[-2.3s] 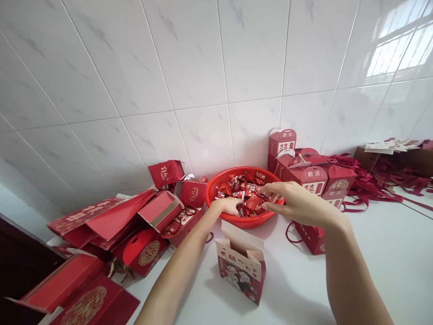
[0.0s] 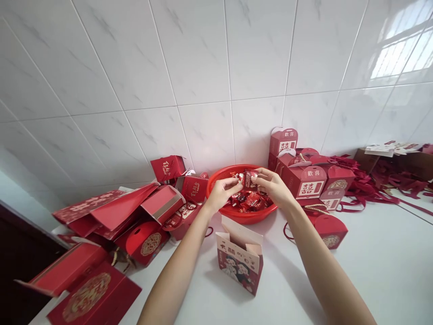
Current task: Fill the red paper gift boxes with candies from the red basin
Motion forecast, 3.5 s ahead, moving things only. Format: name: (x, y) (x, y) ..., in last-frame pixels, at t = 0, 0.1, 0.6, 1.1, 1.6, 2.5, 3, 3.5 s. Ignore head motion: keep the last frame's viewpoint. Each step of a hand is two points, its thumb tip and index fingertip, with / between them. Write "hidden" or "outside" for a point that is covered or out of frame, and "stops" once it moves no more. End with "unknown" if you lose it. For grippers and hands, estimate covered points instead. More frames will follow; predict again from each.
red gift box with cream top and cartoon couple: (239, 261) (239, 261) (245, 250) (243, 246) (245, 242) (250, 252) hidden hidden
handful of dark red wrapped candies: (248, 181) (245, 181) (238, 213) (240, 228) hidden hidden hidden hidden
left hand: (246, 185)/(245, 184) (243, 188)/(241, 183) (238, 235)/(241, 231) (236, 237)/(243, 220) (230, 225)/(245, 214) unknown
right hand: (251, 177)/(252, 175) (249, 179)/(249, 176) (238, 211)/(240, 215) (241, 215)/(233, 213) (250, 210)/(245, 202) (263, 229)/(269, 242) unknown

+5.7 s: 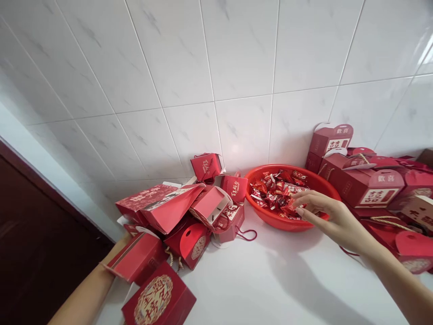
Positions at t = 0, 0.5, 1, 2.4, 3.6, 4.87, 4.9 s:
red gift box with bride and groom picture: hidden hidden (175, 205) (316, 249) (323, 290) stops
right hand: (296, 208)/(293, 209) (294, 213)/(289, 216) (303, 218)/(296, 220) (430, 216)/(393, 218) (345, 216)/(329, 218) (304, 186)/(300, 188) (304, 186)/(303, 188)

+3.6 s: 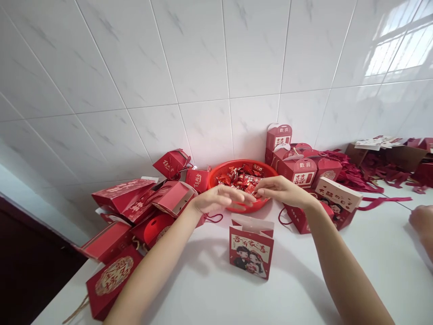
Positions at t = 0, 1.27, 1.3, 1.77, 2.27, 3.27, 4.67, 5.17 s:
red gift box with bride and groom picture: (251, 250) (251, 250) (251, 250) (251, 250) (251, 250) (251, 250) (251, 238) (249, 219)
handful of red wrapped candies: hidden (249, 178) (248, 178) (256, 171) (259, 169) (258, 173) (262, 179) (249, 188)
left hand: (236, 202)/(246, 202) (251, 188)/(252, 185) (251, 189)/(252, 185) (246, 204)/(248, 206) unknown
right hand: (256, 192)/(255, 196) (246, 175)/(248, 178) (247, 176)/(250, 178) (252, 169)/(257, 174) (256, 168)/(257, 171) (256, 166)/(257, 169) (257, 180)/(251, 170) (244, 191)/(237, 182)

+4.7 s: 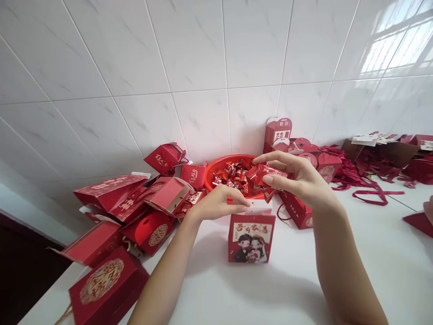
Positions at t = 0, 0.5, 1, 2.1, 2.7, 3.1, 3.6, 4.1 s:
red gift box with bride and groom picture: (251, 236) (248, 216) stops
handful of red wrapped candies: (267, 175) (250, 185) (249, 188) hidden hidden hidden hidden hidden
single red candy packet: hidden hidden hidden (258, 274) (257, 201) hidden hidden hidden
left hand: (250, 210)/(252, 210) (242, 211)/(243, 202) (241, 210)/(241, 203) (241, 210)/(245, 194) (239, 214)/(247, 193) (240, 214)/(248, 193) (240, 191)/(240, 186) unknown
right hand: (262, 176)/(255, 165) (245, 188)/(237, 178) (250, 188)/(239, 188) (253, 238)/(249, 235) (243, 216)/(254, 213) (240, 178)/(246, 184) (249, 170)/(251, 174) (249, 170)/(251, 174)

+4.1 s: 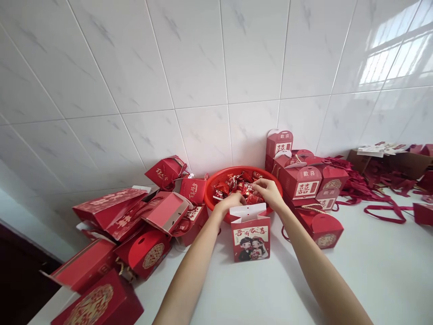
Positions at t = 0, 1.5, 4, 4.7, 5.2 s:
red gift box with bride and groom picture: (251, 237) (252, 235) (346, 214) (417, 237) (417, 237)
red double-happiness box with white interior and cord: (166, 212) (166, 212) (175, 211) (174, 215) (237, 240)
right hand: (250, 184)/(253, 187) (257, 203)/(253, 197) (351, 190)/(355, 194) (269, 193)/(268, 193) (237, 226)/(227, 199)

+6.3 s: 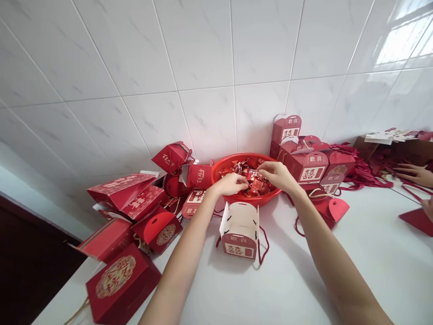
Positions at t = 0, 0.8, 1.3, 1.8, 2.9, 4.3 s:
handful of red and white wrapped candies: hidden hidden hidden (256, 172) (241, 169) (252, 170)
left hand: (247, 188)/(248, 189) (254, 202)/(258, 203) (258, 199)/(254, 204) (255, 173)/(257, 180) (241, 164)/(243, 163) (254, 174)/(255, 167)
right hand: (260, 172)/(256, 175) (253, 180)/(253, 181) (253, 176)/(253, 177) (256, 168)/(256, 170) (257, 166)/(261, 165) (254, 173)/(255, 169)

